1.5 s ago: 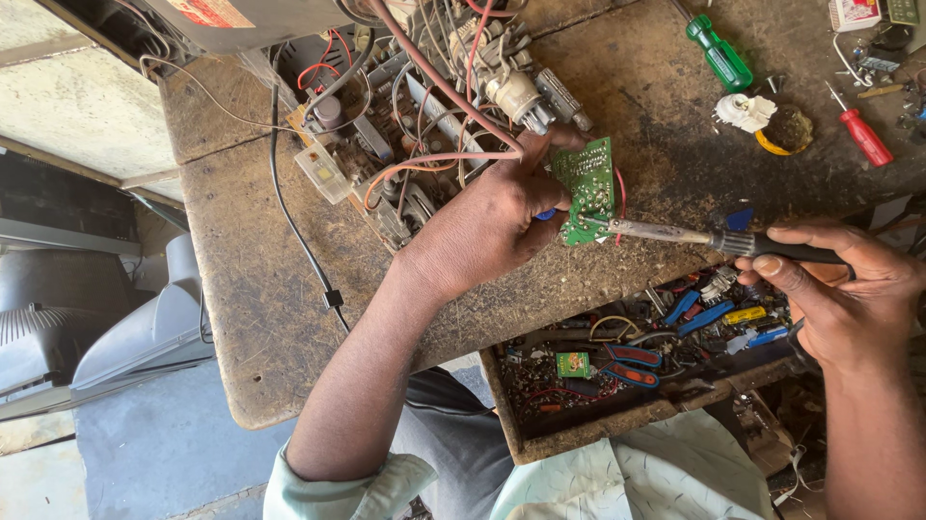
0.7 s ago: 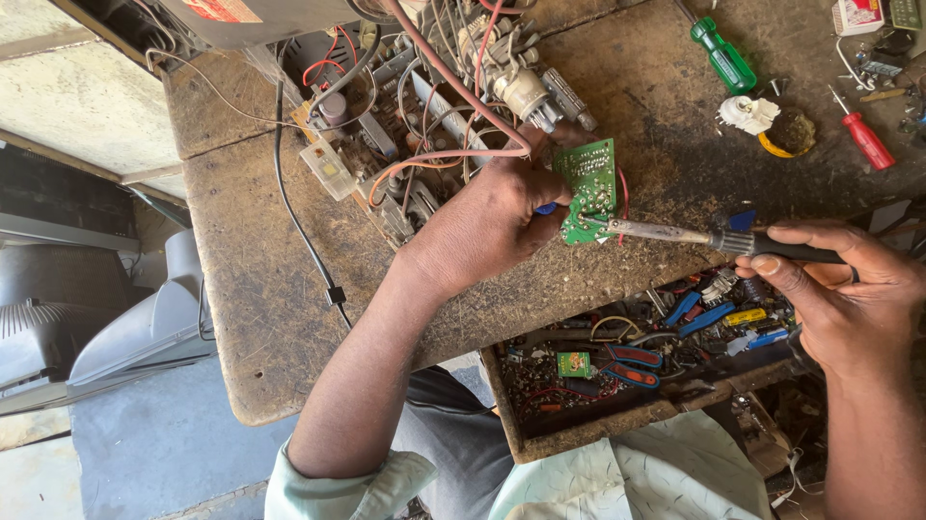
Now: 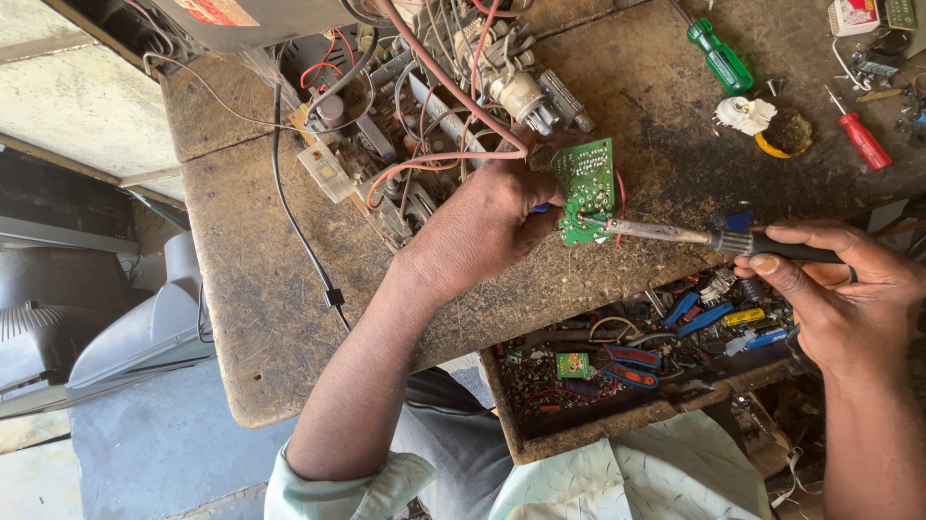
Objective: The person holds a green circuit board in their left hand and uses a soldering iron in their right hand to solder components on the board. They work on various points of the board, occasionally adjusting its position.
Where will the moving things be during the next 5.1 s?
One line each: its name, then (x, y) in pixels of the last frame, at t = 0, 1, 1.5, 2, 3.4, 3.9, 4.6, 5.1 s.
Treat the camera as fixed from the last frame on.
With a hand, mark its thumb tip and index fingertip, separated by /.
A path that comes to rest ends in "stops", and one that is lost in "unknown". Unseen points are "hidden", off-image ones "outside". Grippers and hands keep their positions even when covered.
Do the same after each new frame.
left hand: (553, 227)/(557, 211) (563, 223)/(569, 209) (564, 223)/(572, 210) (564, 223)/(569, 210) (570, 218)/(573, 207) (570, 221)/(573, 214) (576, 215)/(576, 208) (573, 216)/(575, 203)

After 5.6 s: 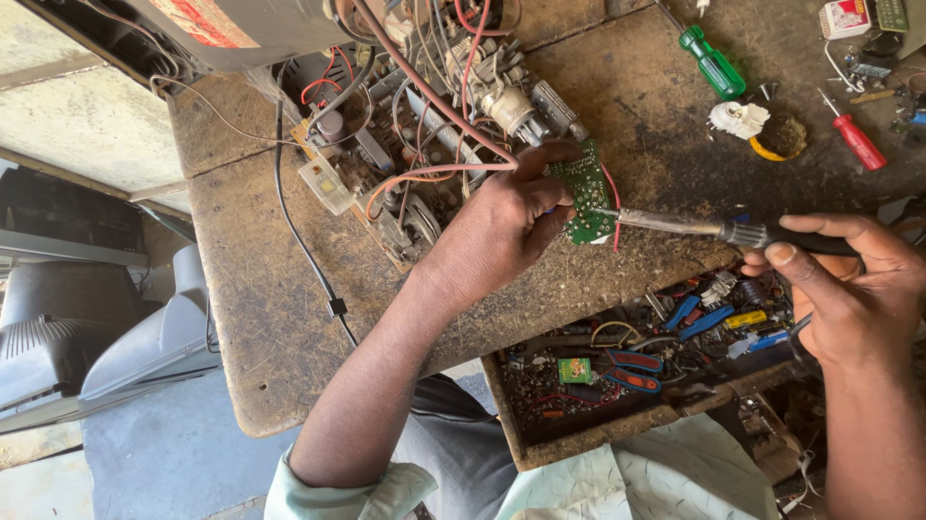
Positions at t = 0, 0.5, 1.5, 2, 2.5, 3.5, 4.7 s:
soldering iron with black handle: (726, 231) (728, 241) (738, 242) (721, 241) (714, 241) (706, 248) (698, 249)
left hand: (563, 218)/(566, 209) (561, 216)/(568, 205) (555, 222)/(563, 214) (559, 223)/(571, 218) (568, 227)/(569, 221) (565, 230)/(570, 227) (561, 233)/(563, 234)
right hand: (781, 250)/(788, 241) (780, 258)/(785, 246) (790, 258)/(800, 250) (769, 256)/(774, 241) (761, 257)/(766, 238) (748, 265)/(756, 244) (743, 265)/(752, 245)

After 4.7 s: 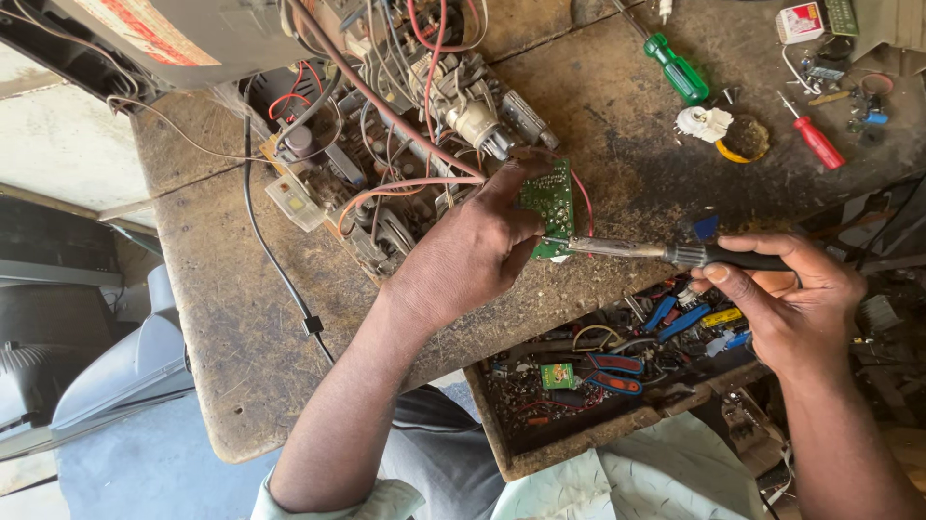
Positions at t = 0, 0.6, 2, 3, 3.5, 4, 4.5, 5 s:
soldering iron with black handle: (673, 253) (676, 253) (677, 256) (677, 250) (679, 250) (704, 250) (698, 265) (695, 272)
right hand: (716, 267)/(724, 248) (719, 270)/(727, 248) (725, 271)/(730, 254) (724, 267)/(729, 245) (725, 266)/(732, 246) (757, 265)/(766, 258) (752, 278)/(755, 265) (745, 289)/(758, 273)

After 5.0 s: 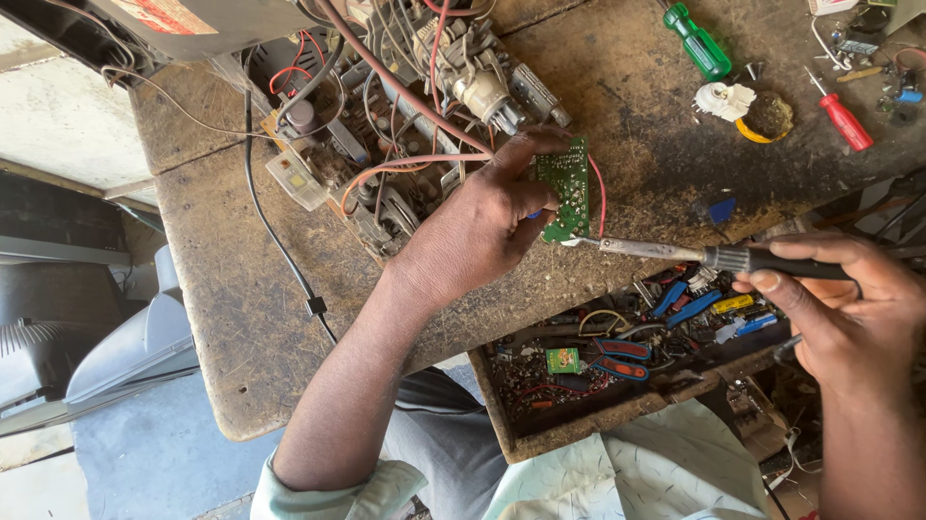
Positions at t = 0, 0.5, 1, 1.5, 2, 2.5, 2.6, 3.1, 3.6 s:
soldering iron with black handle: (710, 256) (682, 304) (665, 327) (653, 335) (651, 335) (653, 337) (653, 336) (679, 331) (897, 248)
right hand: (764, 274)/(778, 256) (726, 346)/(741, 340) (720, 421)/(694, 379) (697, 435)/(674, 388) (684, 411)/(667, 389) (680, 410)/(671, 389) (682, 410)/(673, 388) (720, 389)/(737, 394) outside

